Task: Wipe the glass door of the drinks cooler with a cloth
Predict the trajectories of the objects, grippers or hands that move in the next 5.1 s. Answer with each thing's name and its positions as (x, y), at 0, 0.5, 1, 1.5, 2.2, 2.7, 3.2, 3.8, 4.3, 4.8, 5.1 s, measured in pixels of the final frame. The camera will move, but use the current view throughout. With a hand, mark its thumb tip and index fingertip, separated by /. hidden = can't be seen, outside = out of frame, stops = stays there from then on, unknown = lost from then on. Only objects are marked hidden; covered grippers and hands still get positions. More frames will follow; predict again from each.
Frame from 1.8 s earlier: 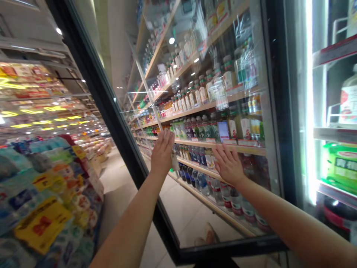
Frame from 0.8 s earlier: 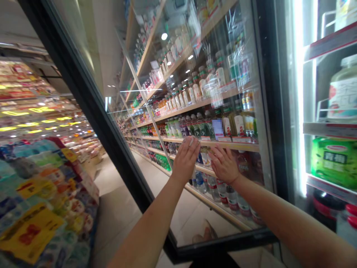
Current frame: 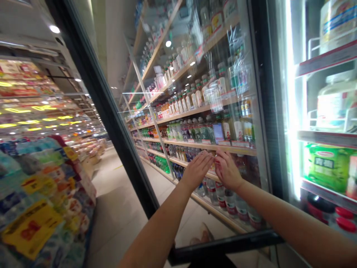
small pale cloth: (212, 159) (201, 155) (210, 140) (205, 155) (200, 147) (202, 137) (201, 131) (163, 128) (146, 137) (172, 125) (189, 113)
left hand: (209, 166)/(214, 159) (198, 163)/(195, 147) (183, 156)/(181, 143) (185, 157)/(181, 144) (189, 160)/(181, 144) (184, 157)/(181, 144) (184, 157)/(181, 144) (183, 157)/(181, 148) (183, 157)/(180, 147) stops
right hand: (218, 166)/(213, 159) (203, 165)/(200, 159) (209, 147)/(202, 143) (206, 162)/(198, 155) (199, 154)/(193, 150) (202, 146)/(195, 136) (203, 139)/(196, 128) (165, 136)/(156, 131) (150, 142)/(145, 149) (175, 129)/(164, 124) (192, 120)/(182, 111)

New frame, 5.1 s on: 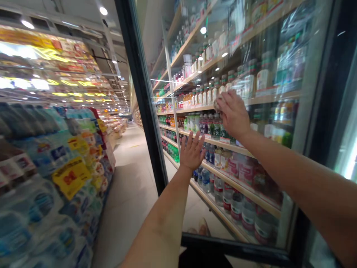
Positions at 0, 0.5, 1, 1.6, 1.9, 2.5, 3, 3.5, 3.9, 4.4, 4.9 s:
small pale cloth: (221, 103) (212, 138) (214, 139) (282, 113) (250, 138) (218, 142) (233, 112) (196, 128) (211, 115) (219, 121) (229, 141)
left hand: (204, 150)/(204, 136) (189, 127)/(186, 113) stops
right hand: (223, 112)/(215, 99) (216, 146)/(205, 139) (221, 142)/(208, 136) (280, 122)/(282, 105) (254, 147)/(240, 144) (225, 150)/(209, 146) (235, 120)/(228, 106) (201, 139)/(192, 132) (213, 126)/(204, 116) (223, 130)/(213, 119) (236, 145)/(223, 140)

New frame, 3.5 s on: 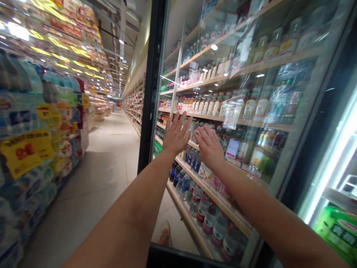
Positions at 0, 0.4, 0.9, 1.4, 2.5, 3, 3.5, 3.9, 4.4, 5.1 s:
small pale cloth: (199, 132) (217, 124) (223, 132) (226, 153) (228, 120) (209, 116) (210, 107) (206, 113) (201, 118) (202, 136)
right hand: (200, 145)/(194, 136) (216, 135)/(210, 124) (223, 142)/(218, 129) (232, 158)/(222, 151) (227, 131)/(221, 118) (208, 127)/(203, 114) (208, 118)/(204, 104) (206, 121)/(201, 110) (203, 129)/(195, 120) (204, 144)/(196, 138)

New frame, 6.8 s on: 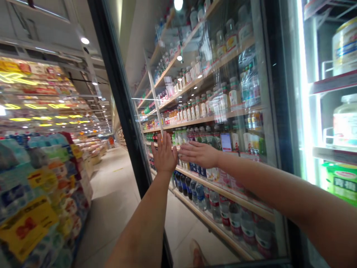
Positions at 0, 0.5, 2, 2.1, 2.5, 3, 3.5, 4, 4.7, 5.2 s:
small pale cloth: (184, 151) (191, 148) (242, 146) (244, 147) (245, 124) (203, 94) (182, 136) (179, 139) (187, 154) (172, 155)
left hand: (175, 147)/(169, 133) (176, 146)/(170, 133) (176, 146)/(170, 133) (177, 146)/(170, 133) (176, 147)/(170, 133) (175, 146)/(170, 133) (175, 147)/(170, 133) (186, 148)/(179, 132) (184, 157)/(188, 143) (173, 160)/(177, 146)
right hand: (192, 159)/(180, 158) (197, 158)/(185, 156) (243, 156)/(235, 146) (245, 158)/(235, 150) (245, 131)/(241, 118) (202, 102)/(196, 89) (187, 147)/(175, 139) (181, 150)/(174, 135) (208, 144)/(204, 131) (209, 146)/(206, 132)

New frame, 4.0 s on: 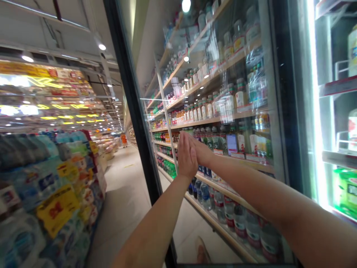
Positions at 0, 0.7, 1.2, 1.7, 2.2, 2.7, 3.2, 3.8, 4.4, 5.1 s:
small pale cloth: (184, 139) (192, 153) (177, 154) (174, 149) (187, 143) (181, 131) (178, 132) (195, 154) (202, 155) (197, 161)
left hand: (190, 148)/(184, 133) (189, 156)/(193, 143) (178, 158)/(183, 145) (177, 153)/(177, 140) (189, 151)/(193, 138) (185, 140)/(186, 127) (184, 141)/(184, 127) (195, 162)/(200, 151) (200, 163)/(210, 154) (194, 165)/(203, 157)
right hand: (186, 149)/(180, 135) (212, 144)/(208, 132) (213, 146)/(209, 133) (213, 146)/(210, 133) (214, 146)/(211, 133) (222, 145)/(219, 130) (227, 143)/(225, 129) (229, 142)/(227, 129) stops

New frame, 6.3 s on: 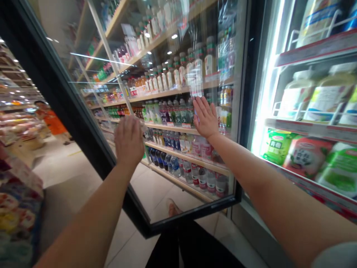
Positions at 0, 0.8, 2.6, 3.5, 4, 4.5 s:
small pale cloth: (139, 130) (137, 126) (193, 117) (200, 110) (220, 92) (209, 82)
left hand: (142, 136)/(139, 121) (138, 132)/(137, 117) (190, 128)/(193, 114) unknown

